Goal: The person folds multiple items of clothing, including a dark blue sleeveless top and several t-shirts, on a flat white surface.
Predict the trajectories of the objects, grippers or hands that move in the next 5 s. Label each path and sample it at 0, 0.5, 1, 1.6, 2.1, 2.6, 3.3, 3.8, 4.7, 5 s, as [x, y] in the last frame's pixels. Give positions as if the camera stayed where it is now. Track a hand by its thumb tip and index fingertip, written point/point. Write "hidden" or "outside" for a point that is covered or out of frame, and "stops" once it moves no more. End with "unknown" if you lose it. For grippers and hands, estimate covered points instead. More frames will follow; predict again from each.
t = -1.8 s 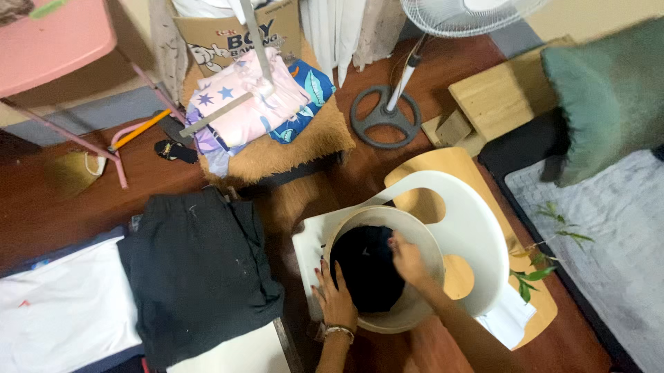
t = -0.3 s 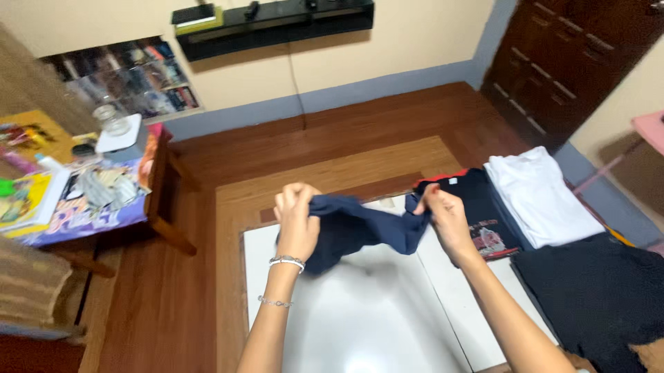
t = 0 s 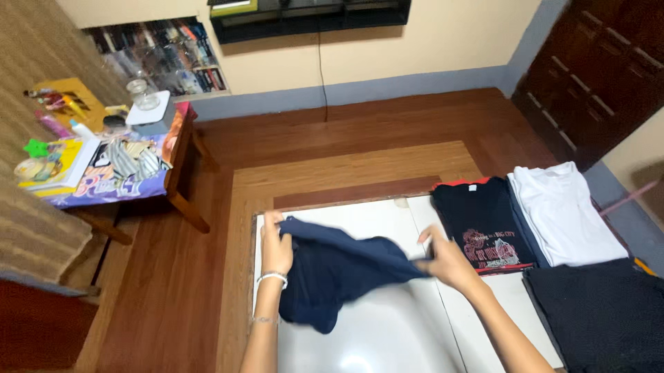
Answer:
dark blue sleeveless top: [337, 267] [338, 264] [351, 266] [394, 248] [363, 262] [360, 263] [388, 273] [376, 277] [396, 250] [380, 243]
left hand: [285, 236]/[284, 217] [330, 227]/[334, 208] [301, 246]/[324, 244] [349, 253]/[365, 254] [359, 230]/[368, 227] [320, 257]/[329, 257] [358, 229]/[362, 233] [380, 215]/[386, 219] [383, 247]/[380, 242] [394, 249]/[378, 248]
right hand: [419, 257]/[428, 240] [347, 266]/[352, 238] [384, 216]/[375, 218] [440, 178]/[426, 182] [380, 269]/[388, 251] [399, 221]/[399, 220] [408, 223]/[402, 216] [395, 254]/[396, 244] [392, 214]/[395, 200] [401, 210]/[399, 200]

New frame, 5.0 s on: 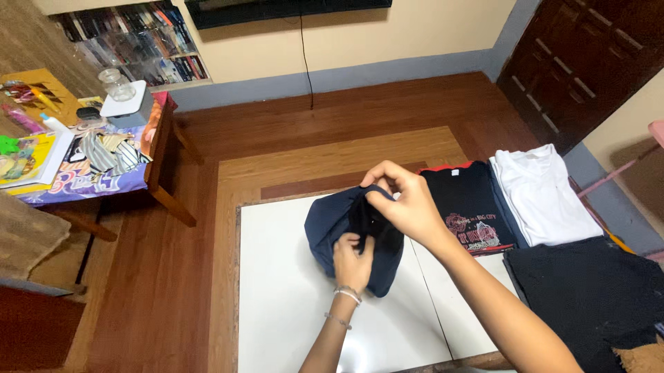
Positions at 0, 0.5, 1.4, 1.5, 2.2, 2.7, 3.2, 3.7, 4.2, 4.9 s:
dark blue sleeveless top: [355, 230] [362, 232] [332, 228] [331, 229] [345, 218] [345, 205] [354, 213] [459, 199] [363, 262] [327, 271]
left hand: [371, 236]/[357, 236] [349, 247]/[333, 260] [246, 193]/[256, 198] [230, 187]/[234, 194] [266, 165]/[271, 166] [252, 144]/[260, 144] [270, 153]/[275, 157] [351, 212]/[352, 219] [286, 303]/[296, 304] [248, 345]/[256, 349]
right hand: [372, 195]/[369, 185] [404, 193]/[395, 191] [421, 212]/[401, 196] [425, 207]/[408, 193] [431, 154]/[427, 134] [448, 135]/[445, 125] [459, 121]/[452, 113] [552, 67]/[540, 58] [304, 190]/[300, 185] [240, 259]/[235, 254]

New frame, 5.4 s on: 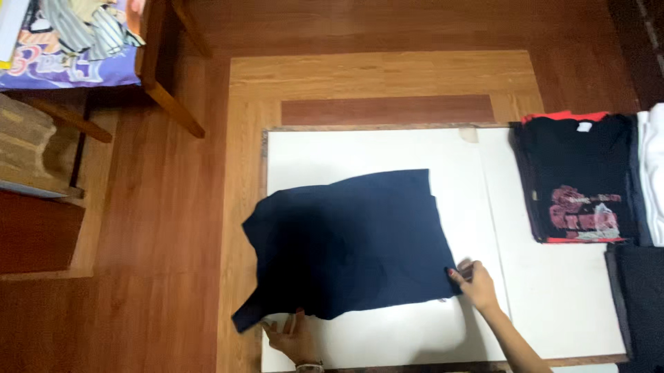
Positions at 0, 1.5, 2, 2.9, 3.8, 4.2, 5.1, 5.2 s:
dark blue sleeveless top: [348, 247] [343, 244] [350, 240] [377, 265] [419, 277] [434, 296] [454, 291] [463, 292]
left hand: [307, 312]/[299, 315] [306, 306]/[301, 318] [286, 291]/[280, 320] [322, 289]/[325, 280] [441, 290]/[423, 276] [411, 258]/[424, 256] [435, 266]/[444, 260] [419, 268]/[441, 264]
right hand: [450, 270]/[465, 271] [416, 249]/[433, 239] [452, 235]/[451, 240] [514, 265]/[490, 264] [463, 293]/[445, 291] [472, 282]/[471, 272] [528, 250]/[525, 242] [553, 233]/[552, 221]

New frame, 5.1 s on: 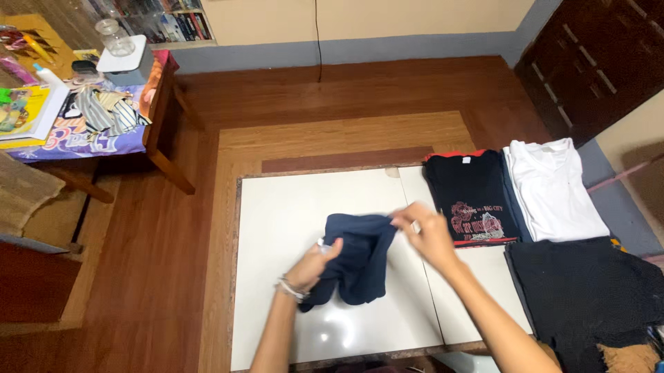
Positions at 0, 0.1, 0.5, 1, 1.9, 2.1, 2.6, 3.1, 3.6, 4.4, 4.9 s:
dark blue sleeveless top: [355, 257] [357, 254] [348, 253] [348, 261] [352, 260] [353, 263] [350, 255] [338, 257] [342, 259] [336, 248] [319, 245]
left hand: [341, 240]/[353, 241] [327, 239]/[346, 241] [314, 223]/[341, 224] [359, 243]/[352, 243] [337, 228]/[363, 231] [347, 237]/[367, 236] [341, 234]/[351, 230] [349, 235]/[358, 234] [347, 237]/[351, 234] [313, 215]/[320, 209] [319, 212]/[335, 216]
right hand: [394, 223]/[393, 219] [404, 210]/[403, 203] [366, 247]/[372, 230] [355, 236]/[352, 224] [368, 235]/[373, 238] [366, 242]/[368, 240] [376, 227]/[365, 230] [363, 235]/[367, 223] [365, 228]/[363, 225] [365, 224]/[358, 235] [344, 246]/[348, 226]

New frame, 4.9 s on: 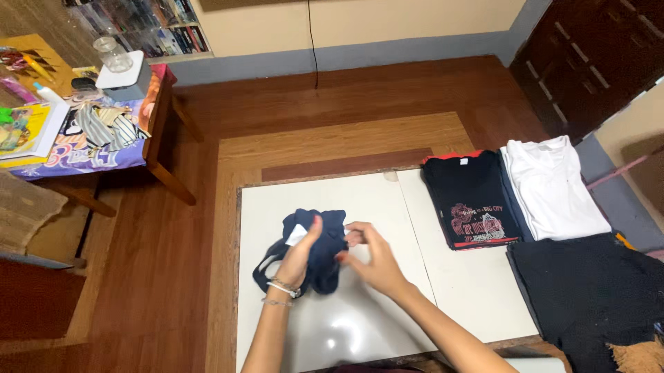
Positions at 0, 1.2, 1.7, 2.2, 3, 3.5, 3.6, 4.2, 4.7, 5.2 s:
dark blue sleeveless top: [316, 254] [331, 229] [348, 217] [342, 224] [351, 246] [355, 285] [354, 286] [342, 222] [357, 208] [360, 274]
left hand: [315, 221]/[332, 224] [280, 191]/[287, 201] [286, 175]/[289, 189] [299, 179]/[306, 188] [271, 227]/[280, 235] [304, 307]/[300, 309] [301, 312]/[302, 306] [273, 213]/[269, 203] [289, 249]/[275, 246] [323, 333]/[307, 327]
right hand: [341, 254]/[345, 234] [399, 216]/[409, 195] [417, 166]/[402, 172] [397, 194]/[402, 193] [441, 187]/[439, 195] [447, 260]/[442, 263] [455, 259]/[448, 261] [449, 197]/[445, 189] [473, 226]/[460, 208] [454, 320]/[456, 298]

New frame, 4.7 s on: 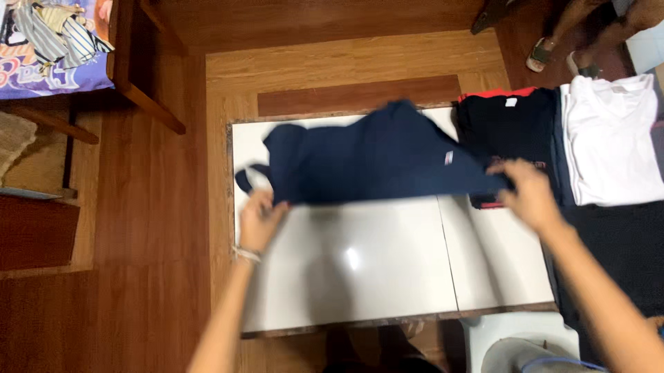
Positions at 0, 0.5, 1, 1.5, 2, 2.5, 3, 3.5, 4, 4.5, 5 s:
dark blue sleeveless top: [368, 164] [361, 229] [349, 222] [339, 231] [346, 238] [345, 231] [345, 225] [343, 229] [341, 230] [340, 227] [350, 226]
left hand: [284, 207]/[268, 204] [319, 287]/[303, 280] [254, 252]/[250, 235] [228, 288]/[226, 271] [257, 214]/[256, 210] [308, 188]/[305, 190] [313, 178]/[312, 178] [306, 197]/[298, 199] [304, 184]/[304, 190] [289, 185]/[296, 192] [319, 199]/[297, 199]
right hand: [504, 194]/[494, 172] [456, 282]/[460, 259] [401, 187]/[411, 182] [415, 174]/[424, 175] [411, 171]/[422, 173] [400, 159]/[406, 161] [393, 166]/[398, 167] [406, 199]/[418, 189] [419, 173]/[426, 179] [446, 161]/[447, 164] [405, 160]/[415, 145]

